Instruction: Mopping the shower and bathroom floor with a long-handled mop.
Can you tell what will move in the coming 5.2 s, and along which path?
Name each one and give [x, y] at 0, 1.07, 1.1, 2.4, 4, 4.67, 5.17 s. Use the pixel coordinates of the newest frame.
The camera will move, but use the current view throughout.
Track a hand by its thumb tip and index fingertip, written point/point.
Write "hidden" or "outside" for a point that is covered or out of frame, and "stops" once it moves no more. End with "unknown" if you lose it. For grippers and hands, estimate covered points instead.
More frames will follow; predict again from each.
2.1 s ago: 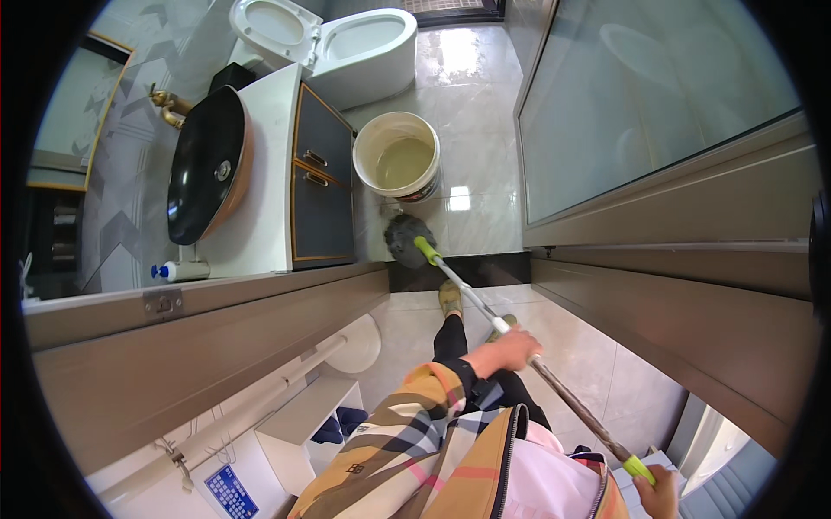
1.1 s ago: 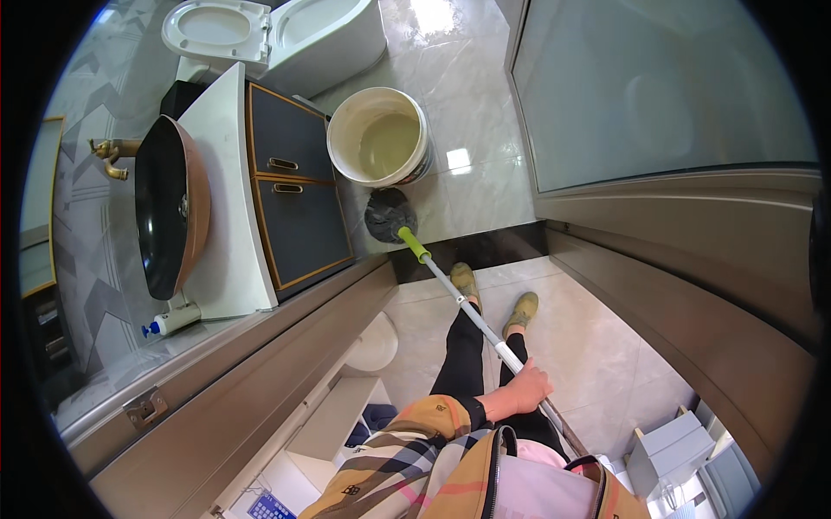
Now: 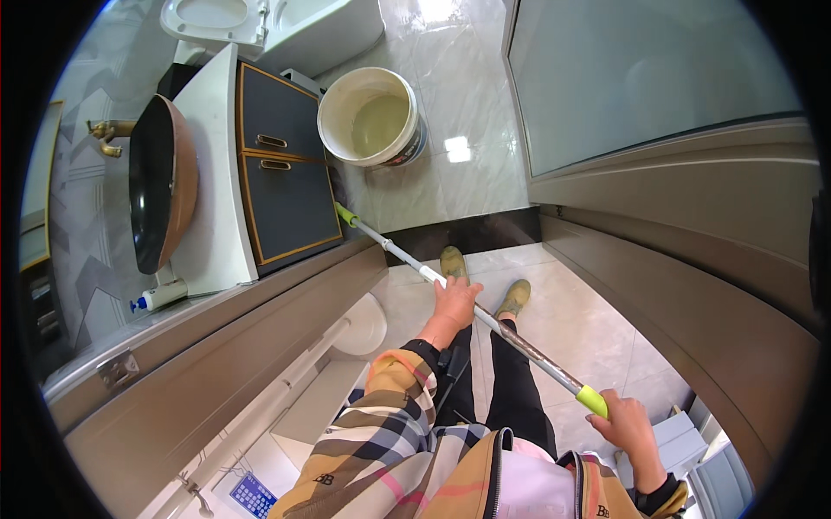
long-handled mop with green grip: [434, 276] [564, 226] [555, 216] [531, 436] [395, 424] [393, 458] [425, 459]
left hand: [469, 304]/[479, 291] [584, 284]/[601, 271] [576, 268]/[592, 252] [604, 365]/[597, 357] [492, 364]/[486, 365] [452, 384]/[444, 386] [467, 405]/[463, 400]
right hand: [591, 422]/[605, 401] [616, 489]/[639, 464] [612, 475]/[632, 447] unknown

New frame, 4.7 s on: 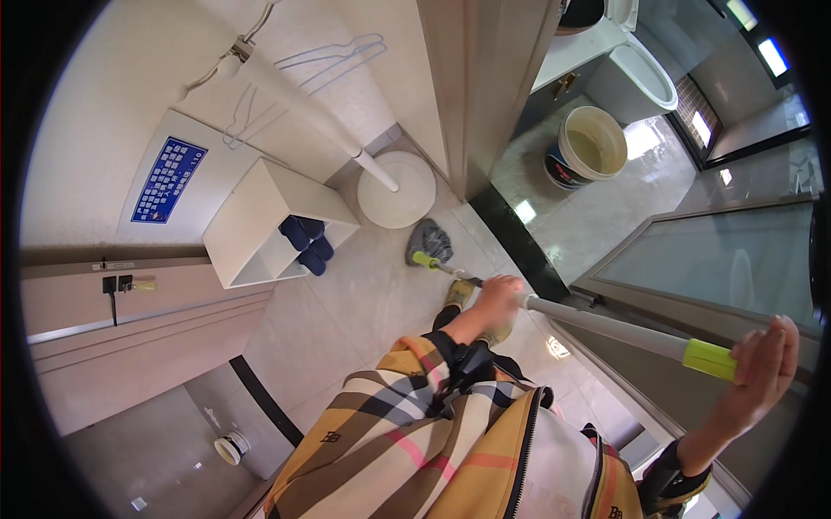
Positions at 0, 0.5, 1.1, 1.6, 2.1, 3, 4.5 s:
long-handled mop with green grip: [500, 291] [448, 330] [570, 394] [615, 451] [663, 343] [730, 129] [709, 177]
left hand: [516, 300]/[515, 295] [457, 333]/[459, 328] [548, 393]/[557, 395] [609, 473]/[618, 471] [650, 363]/[653, 366] [585, 218]/[596, 201] [584, 205]/[583, 201]
right hand: [779, 334]/[773, 312] [675, 325]/[666, 323] unknown

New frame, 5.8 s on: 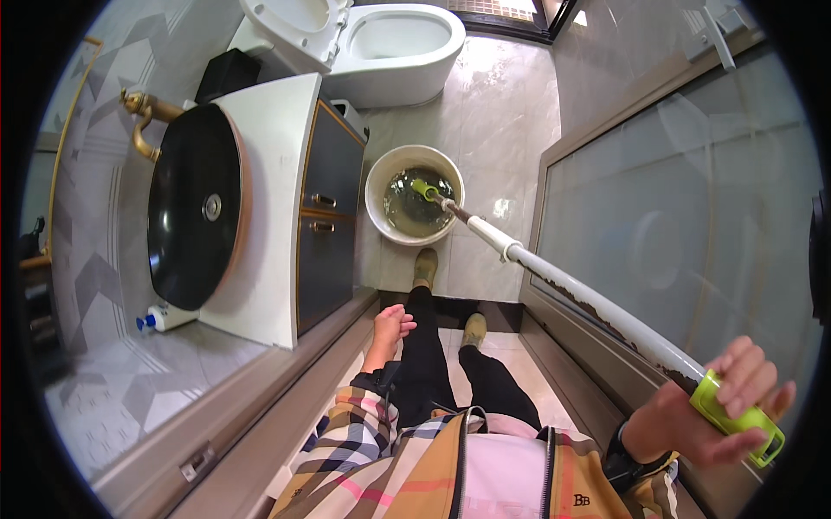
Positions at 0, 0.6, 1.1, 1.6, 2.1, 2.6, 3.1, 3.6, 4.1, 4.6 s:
long-handled mop with green grip: [492, 236] [495, 275] [508, 287] [508, 316] [501, 370] [470, 424] [434, 439] [388, 481] [366, 513] outside
large white plastic bucket: [414, 195] [414, 195] [414, 196] [419, 240] [423, 307] [420, 367] [401, 428] [396, 460] [392, 472] [392, 472]
left hand: [404, 309]/[405, 306] [411, 255]/[417, 261] [423, 239]/[425, 238] [425, 286]/[427, 282] [435, 346]/[432, 343] [426, 390]/[424, 387] [404, 444]/[402, 441] [407, 475]/[404, 472] [417, 481]/[414, 484] [444, 475]/[455, 471]
right hand: [761, 446]/[769, 396] [578, 356]/[574, 343] [585, 374]/[571, 358] [614, 418]/[588, 393] [609, 418]/[596, 420] [519, 507]/[509, 490] [429, 515]/[426, 503] outside outside outside

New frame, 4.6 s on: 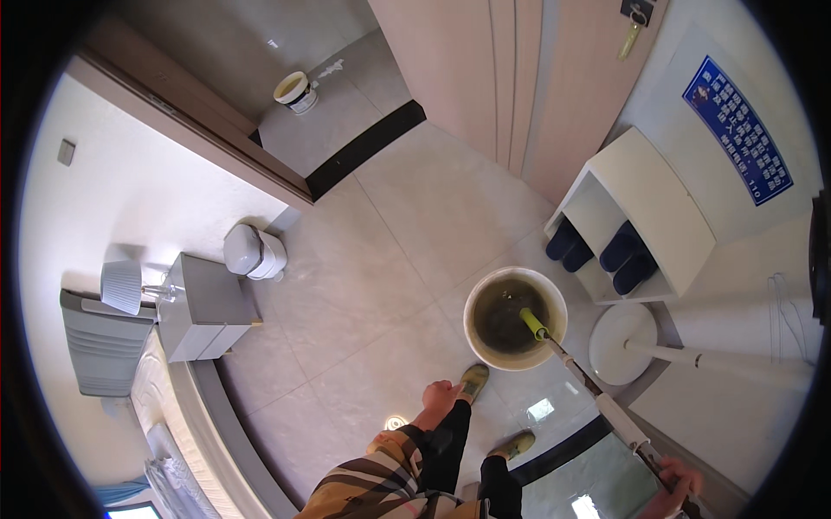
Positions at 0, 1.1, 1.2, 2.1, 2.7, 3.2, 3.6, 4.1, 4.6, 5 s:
long-handled mop with green grip: [622, 423] [533, 394] [532, 395] [627, 391] [634, 397] [636, 387] [624, 374] [604, 361] [600, 385] [595, 397]
left hand: [461, 385]/[451, 394] [417, 408]/[416, 404] [416, 407]/[415, 403] [646, 416]/[659, 396] [646, 416]/[661, 401] [648, 400]/[662, 385] [643, 390]/[658, 373] [626, 375]/[642, 351] [620, 398]/[635, 379] [608, 413]/[627, 396]
right hand: [690, 476]/[675, 468] [604, 432]/[598, 425] [603, 433]/[597, 426] [671, 455]/[672, 435] [624, 503]/[632, 479] [622, 498]/[628, 473] [620, 501]/[626, 477] [610, 505]/[618, 482] [672, 496]/[714, 435] [646, 515]/[676, 463]

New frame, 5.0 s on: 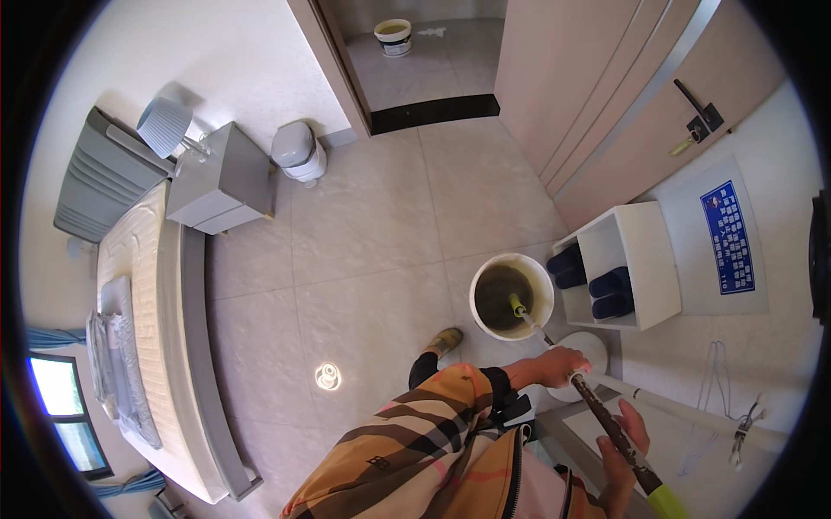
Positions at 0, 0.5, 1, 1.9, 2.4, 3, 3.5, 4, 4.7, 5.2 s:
long-handled mop with green grip: [565, 363] [560, 371] [557, 377] [558, 373] [561, 373] [567, 373] [564, 373] [562, 375] [556, 364] [602, 378]
left hand: [569, 380]/[588, 371] [561, 386]/[574, 380] [553, 391]/[566, 387] [552, 388]/[565, 384] [550, 388]/[567, 383] [552, 391]/[568, 385] [549, 388]/[565, 384] [549, 390]/[566, 387] [538, 375]/[556, 365] [405, 370]/[406, 358]
right hand: [600, 443]/[624, 408] [582, 447]/[595, 431] [578, 451]/[585, 441] [578, 441]/[581, 434] [579, 440]/[582, 433] [582, 443]/[585, 433] [580, 444]/[583, 433] [577, 442]/[579, 436] [583, 439]/[586, 430] [633, 426]/[636, 418]

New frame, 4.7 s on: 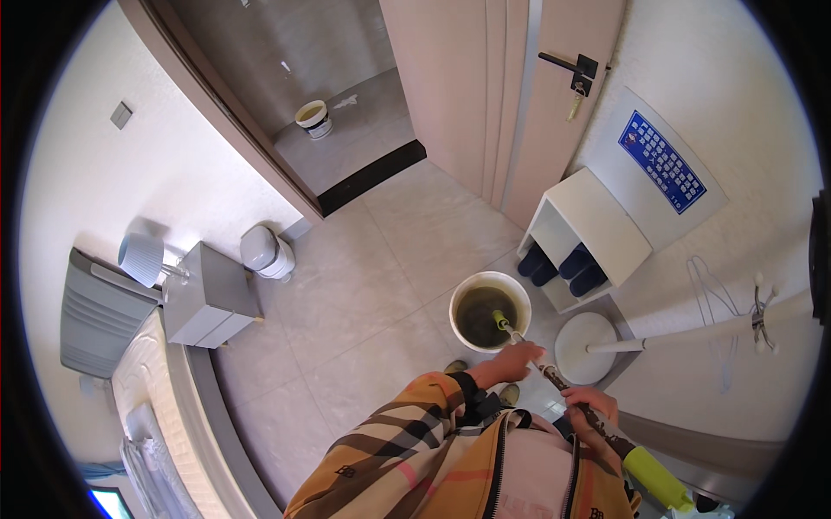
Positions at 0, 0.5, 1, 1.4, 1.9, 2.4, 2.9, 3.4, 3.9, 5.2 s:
long-handled mop with green grip: [532, 356] [573, 351] [580, 345] [586, 353] [583, 349] [583, 346] [581, 340] [539, 324] [503, 282] [517, 242]
left hand: [530, 372]/[544, 357] [413, 411]/[412, 400] [435, 422]/[436, 414] [442, 413]/[444, 408] [441, 412]/[444, 405] [441, 412]/[444, 405] [441, 417]/[443, 413] [392, 389]/[398, 385] [338, 371]/[348, 366] [346, 241]/[350, 241]
right hand: [576, 412]/[573, 403] [626, 381]/[626, 373] [626, 380]/[626, 372] [632, 395]/[633, 386] [629, 392]/[631, 381] [631, 387]/[633, 377] [637, 372]/[637, 363] [640, 332]/[631, 340] [602, 263]/[594, 271] [605, 224]/[603, 229]

